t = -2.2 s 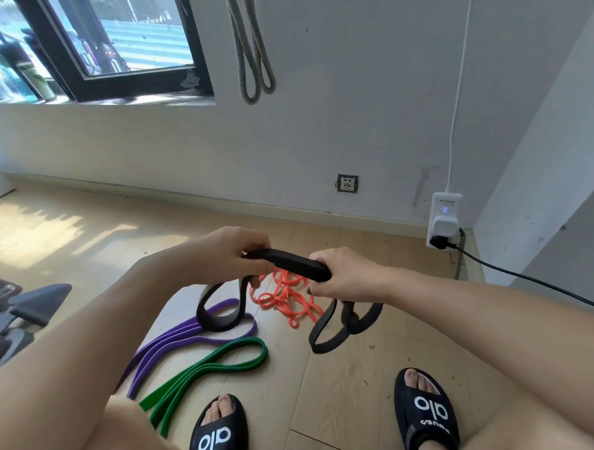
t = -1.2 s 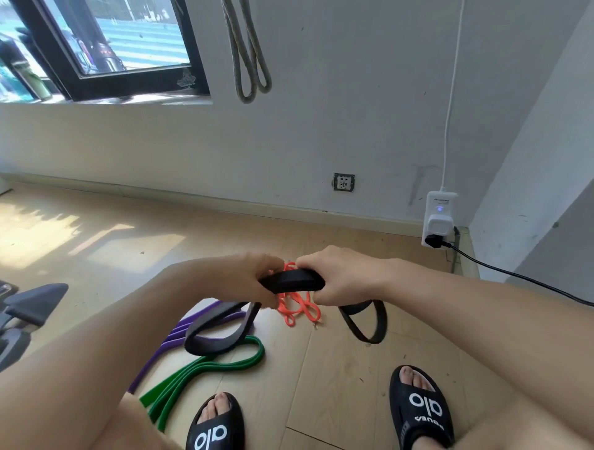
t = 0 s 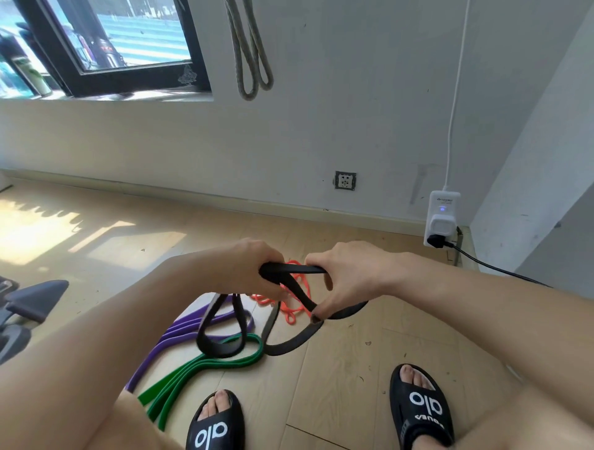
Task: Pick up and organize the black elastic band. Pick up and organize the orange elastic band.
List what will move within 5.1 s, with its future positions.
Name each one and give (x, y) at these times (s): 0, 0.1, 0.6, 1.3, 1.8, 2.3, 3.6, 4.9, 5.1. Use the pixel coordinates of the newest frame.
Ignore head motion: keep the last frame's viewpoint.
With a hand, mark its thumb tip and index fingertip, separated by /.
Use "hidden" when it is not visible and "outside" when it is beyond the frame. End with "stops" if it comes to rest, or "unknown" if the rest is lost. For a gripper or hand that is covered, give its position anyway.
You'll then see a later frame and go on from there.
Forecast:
black elastic band: (281, 276) (281, 277) (285, 271) (286, 260) (276, 274) (336, 261) (396, 290) (391, 310) (391, 310)
orange elastic band: (291, 299) (291, 299) (291, 299) (291, 299) (291, 299) (291, 299) (291, 299) (297, 243) (298, 238)
left hand: (290, 289)/(276, 285) (285, 289)/(275, 285) (290, 275)/(281, 279) (287, 255)/(272, 264) (279, 279)/(265, 281) (319, 281)/(304, 285) (368, 306)/(366, 296) (294, 292)/(294, 290) (295, 273)/(297, 262)
right hand: (310, 318)/(317, 278) (310, 314)/(313, 274) (286, 327)/(290, 285) (307, 272)/(307, 271) (305, 280)/(317, 282) (365, 278)/(369, 283) (416, 318)/(422, 301) (304, 292)/(305, 289) (304, 262)/(301, 258)

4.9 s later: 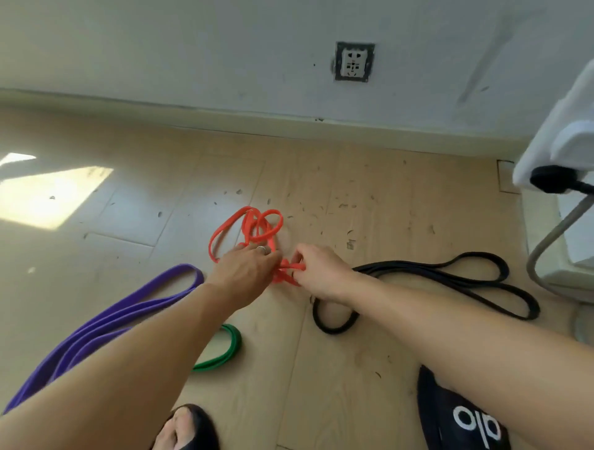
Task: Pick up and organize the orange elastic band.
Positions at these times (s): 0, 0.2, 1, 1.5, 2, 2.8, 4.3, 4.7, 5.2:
orange elastic band: (260, 238) (283, 264) outside (285, 434) (258, 449) outside (224, 431) (205, 439) outside
left hand: (276, 266)/(276, 261) (270, 256)/(273, 234) (265, 426)/(222, 439) (220, 325)/(158, 351) (269, 398)/(290, 353) (236, 433)/(284, 416) (269, 385)/(243, 379) (253, 321)/(264, 363) (295, 355)/(303, 364)
right hand: (290, 270)/(293, 264) (287, 239)/(280, 233) unknown

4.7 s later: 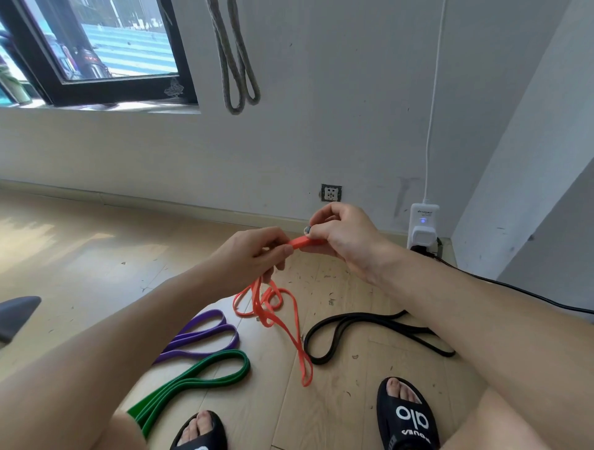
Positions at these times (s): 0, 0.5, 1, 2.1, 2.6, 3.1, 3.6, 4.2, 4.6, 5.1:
orange elastic band: (269, 297) (269, 301) (272, 285) (280, 294) (286, 291) (263, 283) (260, 284) (276, 281) (278, 282) (266, 278)
left hand: (289, 248)/(290, 256) (295, 253)/(297, 260) (286, 245)/(300, 257) (291, 265)/(294, 271) (291, 268)/(300, 279) (285, 252)/(283, 270) (288, 256)/(278, 256) (285, 244)/(288, 254) (282, 260)/(293, 264) (277, 245)/(291, 273)
right hand: (308, 235)/(310, 228) (284, 217)/(287, 237) (281, 216)/(288, 230) (311, 207)/(316, 215) (315, 203)/(318, 214) (314, 208)/(318, 220) (292, 209)/(296, 234) (286, 212)/(295, 222) (300, 204)/(308, 218) (318, 195)/(323, 208)

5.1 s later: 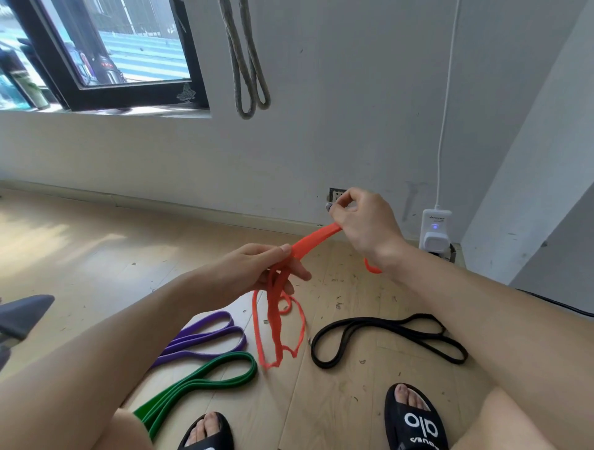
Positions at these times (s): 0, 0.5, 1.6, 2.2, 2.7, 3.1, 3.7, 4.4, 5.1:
orange elastic band: (277, 281) (272, 277) (266, 281) (289, 280) (270, 282) (278, 286) (303, 269) (285, 266) (284, 261)
left hand: (288, 248)/(302, 276) (291, 247)/(292, 245) (283, 257)/(286, 260) (290, 276)/(285, 269) (288, 260)/(289, 262) (280, 250)/(287, 264) (299, 261)/(302, 270) (292, 240)/(301, 242) (281, 253)/(288, 263)
right hand: (329, 199)/(334, 212) (333, 198)/(336, 224) (315, 219)/(326, 245) (309, 211)/(335, 231) (311, 213)/(336, 235) (313, 209)/(334, 232) (311, 199)/(339, 221) (309, 206)/(331, 228) (308, 210)/(339, 235)

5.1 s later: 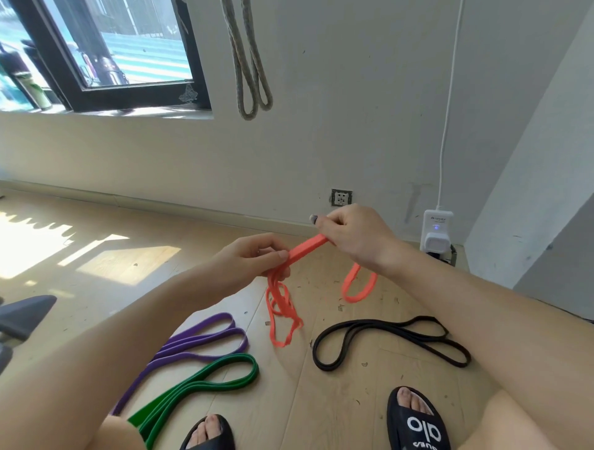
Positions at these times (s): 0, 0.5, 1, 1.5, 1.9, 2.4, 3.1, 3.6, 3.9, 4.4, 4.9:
orange elastic band: (286, 264) (286, 277) (282, 266) (295, 256) (297, 265) (298, 254) (301, 248) (293, 238) (295, 248) (297, 253) (303, 267)
left hand: (283, 256)/(291, 265) (288, 259)/(293, 268) (292, 253)/(293, 255) (283, 255)/(294, 272) (292, 255)/(297, 270) (288, 257)/(290, 268) (295, 262)/(293, 275) (284, 265)/(281, 262) (291, 271)/(294, 276) (294, 255)/(306, 270) (300, 241)/(308, 249)
right hand: (311, 213)/(342, 238) (300, 219)/(329, 249) (298, 220)/(315, 259) (307, 219)/(325, 255) (294, 230)/(325, 255) (306, 212)/(336, 238) (327, 194)/(346, 225) (327, 190)/(346, 222) (329, 195)/(348, 222) (313, 207)/(340, 231) (298, 220)/(320, 247)

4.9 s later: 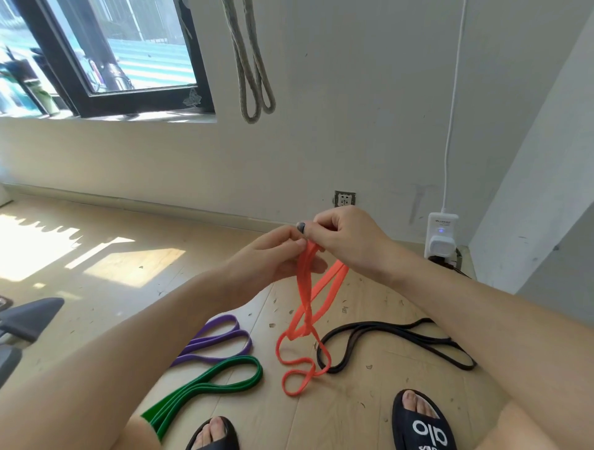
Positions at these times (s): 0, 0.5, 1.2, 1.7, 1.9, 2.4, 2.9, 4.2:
orange elastic band: (306, 269) (297, 253) (301, 254) (295, 270) (290, 267) (292, 265) (294, 253) (263, 287)
left hand: (303, 243)/(310, 251) (300, 243)/(301, 247) (288, 261)/(288, 267) (296, 261)/(300, 264) (295, 256)/(294, 261) (294, 256)/(298, 274) (287, 251)/(292, 265) (285, 264)/(291, 264)
right hand: (301, 223)/(323, 249) (305, 219)/(322, 245) (318, 213)/(341, 243) (292, 229)/(328, 252) (290, 225)/(327, 249) (291, 223)/(328, 246) (303, 216)/(332, 243) (281, 248)/(297, 271)

